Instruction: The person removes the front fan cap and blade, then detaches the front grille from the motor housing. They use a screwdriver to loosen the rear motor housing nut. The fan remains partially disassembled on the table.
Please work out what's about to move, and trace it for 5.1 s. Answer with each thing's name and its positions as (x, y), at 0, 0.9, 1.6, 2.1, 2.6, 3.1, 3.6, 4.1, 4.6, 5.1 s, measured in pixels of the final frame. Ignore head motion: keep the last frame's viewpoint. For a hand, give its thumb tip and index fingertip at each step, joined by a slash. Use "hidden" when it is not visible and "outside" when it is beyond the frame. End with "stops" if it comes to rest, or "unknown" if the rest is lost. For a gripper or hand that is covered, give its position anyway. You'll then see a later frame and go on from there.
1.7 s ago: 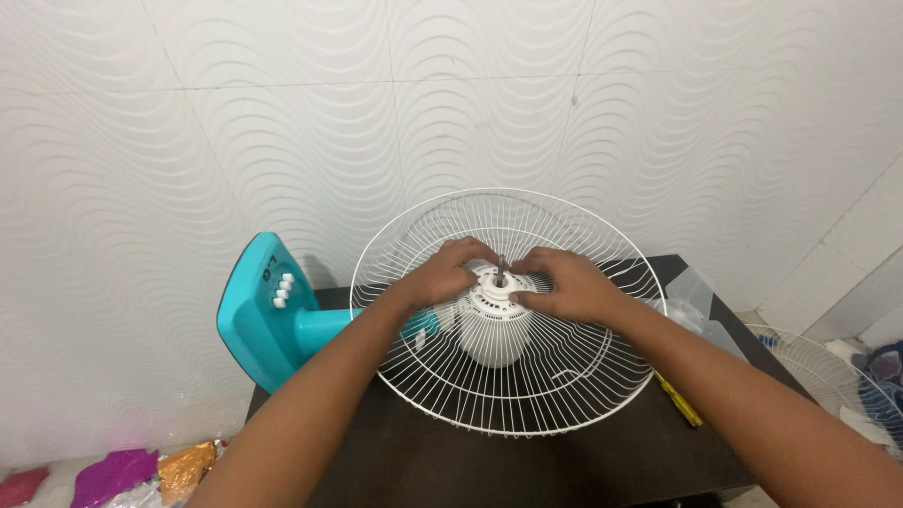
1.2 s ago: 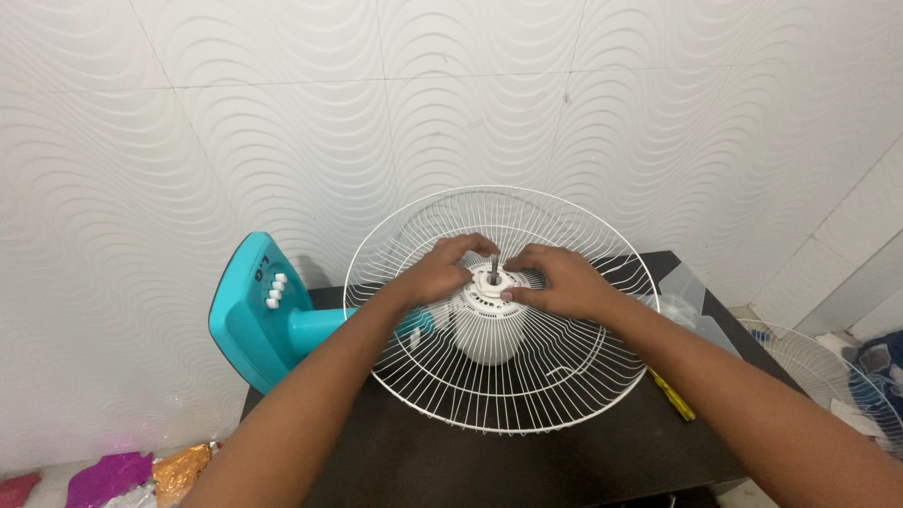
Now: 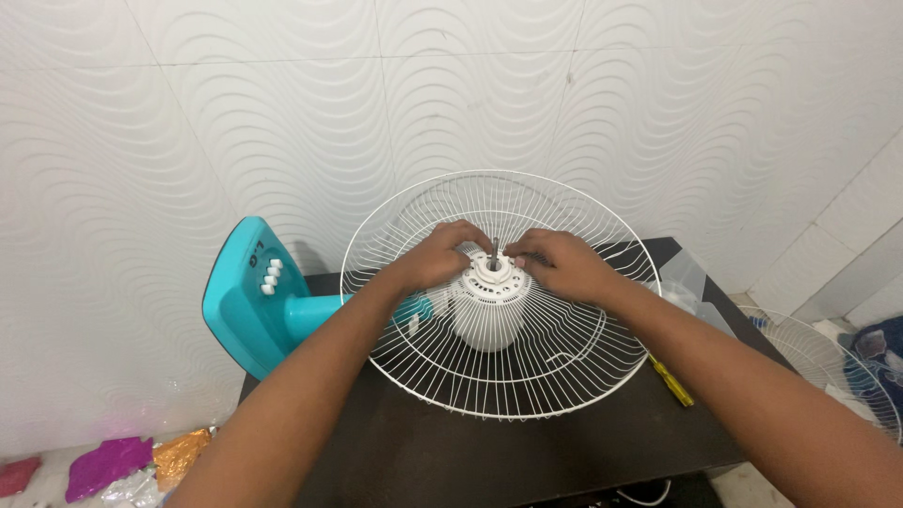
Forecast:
white plastic ring nut: (492, 267) (491, 267) (492, 266) (494, 265) (490, 264) (490, 265) (491, 266) (492, 245) (555, 213) (716, 235)
left hand: (468, 270)/(485, 257) (465, 268)/(482, 253) (468, 273)/(487, 256) (480, 281)/(492, 250) (484, 281)/(484, 250) (487, 293)/(468, 265) (490, 292)/(485, 254) (499, 272)/(483, 235) (554, 213)/(540, 214) (671, 256)/(663, 232)
right hand: (513, 266)/(504, 256) (503, 293)/(505, 259) (507, 284)/(507, 259) (502, 293)/(507, 258) (503, 283)/(500, 257) (507, 255)/(506, 243) (507, 285)/(508, 262) (508, 256)/(506, 237) (550, 216)/(546, 209) (713, 231)/(718, 212)

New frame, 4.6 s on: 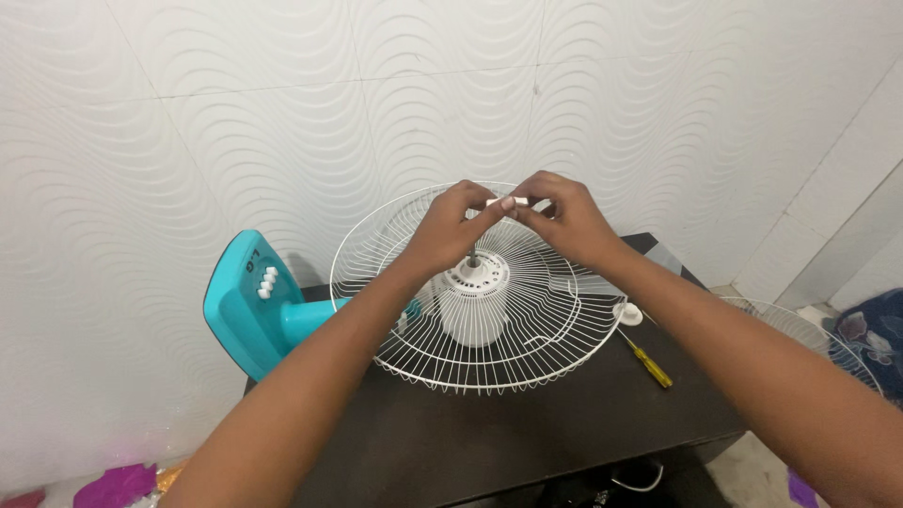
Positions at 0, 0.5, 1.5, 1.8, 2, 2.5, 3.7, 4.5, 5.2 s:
white plastic ring nut: (508, 203) (652, 212) (662, 344) (660, 351) stops
white wire fan grille: (477, 275) (477, 275) (477, 275) (477, 275) (477, 275) (468, 275) (555, 217) (525, 235) (484, 250)
translucent three-wing fan blade: (642, 277) (642, 277) (642, 277) (642, 277) (642, 277) (642, 277) (642, 277) (652, 284) (533, 185)
left hand: (511, 206)/(502, 209) (614, 234)/(607, 214) (554, 334)/(569, 340) (464, 343)/(480, 342) (374, 325)/(400, 320) (359, 308)/(354, 294) (450, 285)/(424, 238) (422, 297)/(393, 255) (386, 314)/(355, 278)
right hand: (509, 209)/(507, 204) (655, 211)/(660, 194) (662, 340)/(671, 330) (652, 266)/(639, 281) (646, 233)/(625, 252) (591, 243)/(580, 250) (709, 244)/(685, 251) (695, 305)/(701, 299) (615, 199)/(606, 176)

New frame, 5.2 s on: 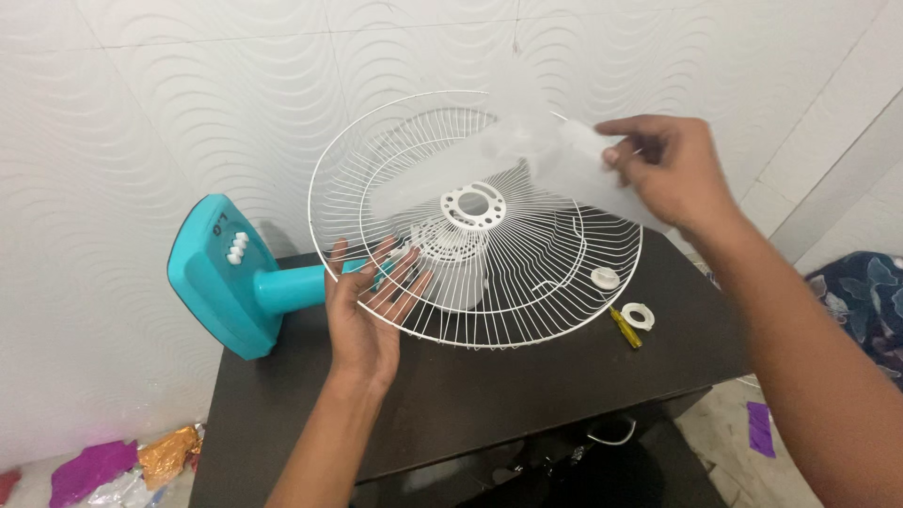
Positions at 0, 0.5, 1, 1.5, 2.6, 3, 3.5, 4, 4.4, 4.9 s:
white plastic ring nut: (638, 316) (638, 316) (638, 316) (647, 303) (881, 229) (863, 297) (722, 321) (629, 337) (637, 288) (620, 299)
white wire fan grille: (474, 209) (438, 213) (436, 217) (458, 211) (571, 214) (726, 270) (678, 300) (643, 263) (659, 212) (646, 219)
translucent three-wing fan blade: (525, 141) (441, 200) (439, 202) (463, 195) (572, 193) (730, 244) (681, 279) (646, 246) (654, 196) (640, 206)
round white fan cap: (604, 278) (604, 278) (604, 278) (604, 278) outside (856, 207) (639, 289) (581, 287) (577, 243) (561, 254)
left hand: (373, 273)/(341, 239) (338, 272)/(327, 238) (337, 288)/(312, 250) (348, 281)/(332, 241) (448, 262)/(428, 218) (596, 282)/(579, 240) (576, 315)/(561, 281) (563, 288)/(538, 264) (571, 243)/(548, 216) (558, 251)/(539, 221)
right hand: (609, 158)/(600, 134) (510, 201)/(497, 176) (662, 260)/(665, 249) (639, 290)/(641, 277) outside (845, 217)/(854, 191) (644, 320)/(646, 299) (800, 226)/(800, 228) (694, 313)/(699, 292) (652, 286)/(658, 266)

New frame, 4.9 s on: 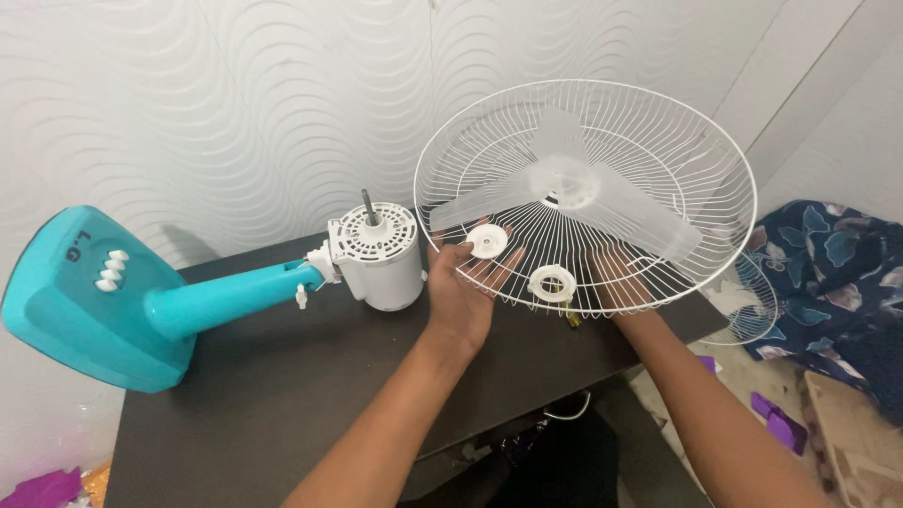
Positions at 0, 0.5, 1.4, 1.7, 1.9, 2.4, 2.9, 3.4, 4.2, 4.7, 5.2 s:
white wire fan grille: (573, 195) (566, 228) (568, 233) (559, 237) stops
translucent three-wing fan blade: (564, 182) (562, 217) (564, 224) (554, 227) stops
round white fan cap: (487, 241) (498, 264) (493, 259) stops
yellow-handled screwdriver: (569, 310) (584, 292) (615, 254) (565, 242) (563, 246) (516, 243) (432, 278) (424, 278) (416, 270) (421, 255) (420, 261)
teal fan body with white motor: (233, 294) (233, 294) (233, 294) (233, 294) (233, 294) (233, 294) (233, 294) (233, 294) (215, 302) (228, 317) (233, 312)
left hand: (469, 249)/(450, 212) (487, 272)/(472, 251) (501, 256)/(458, 253) (480, 301)/(448, 265) (455, 350)/(449, 311) (377, 349)/(375, 320) (348, 306)/(301, 231) (349, 293)/(315, 220) (353, 288)/(313, 216) (345, 302)/(329, 259) (330, 286)/(325, 255)
right hand: (586, 263)/(591, 241) (634, 291)/(631, 279) (642, 262)/(643, 289) (581, 247)/(580, 270) (578, 250)/(573, 267) (532, 261)/(529, 263) (443, 292)/(440, 291) (434, 297)/(433, 293) (426, 292)/(426, 285) (432, 283)/(430, 279) (428, 284)/(430, 281)

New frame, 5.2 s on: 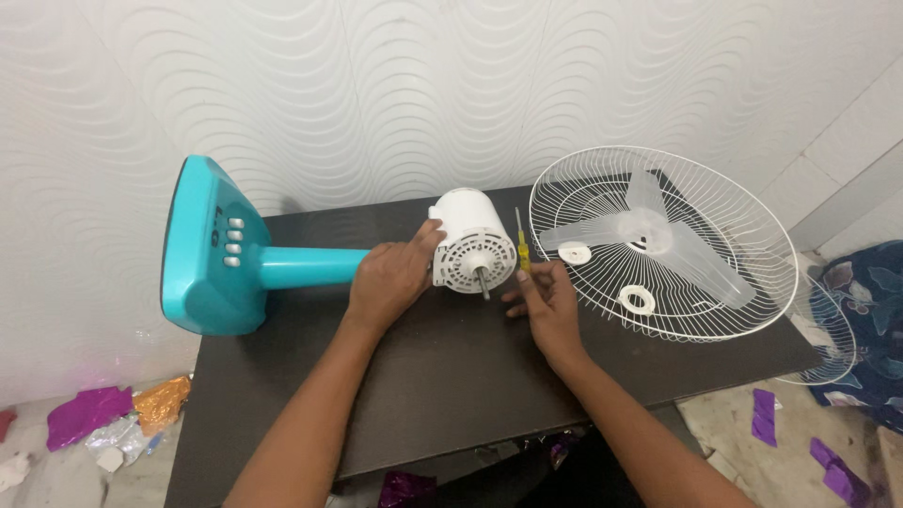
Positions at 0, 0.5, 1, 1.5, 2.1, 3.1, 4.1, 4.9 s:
yellow-handled screwdriver: (522, 250) (520, 294) (510, 312) (472, 323) (473, 321) hidden (512, 281) (511, 290)
teal fan body with white motor: (327, 267) (325, 265) (329, 270) (320, 270) (334, 265) (332, 230) (328, 238) (329, 243)
left hand: (431, 260)/(436, 231) (420, 257)/(426, 220) (429, 260)/(436, 228) (422, 313)/(446, 232) (243, 254)/(208, 228) (448, 292)/(451, 219) (457, 267)/(439, 195) (461, 262)/(440, 193)
right hand: (523, 273)/(523, 270) (516, 306)/(509, 301) (484, 309)/(494, 272) (462, 316)/(461, 301) (467, 312)/(465, 299) (464, 299)/(481, 267) (511, 290)/(508, 274) (501, 287)/(500, 267)

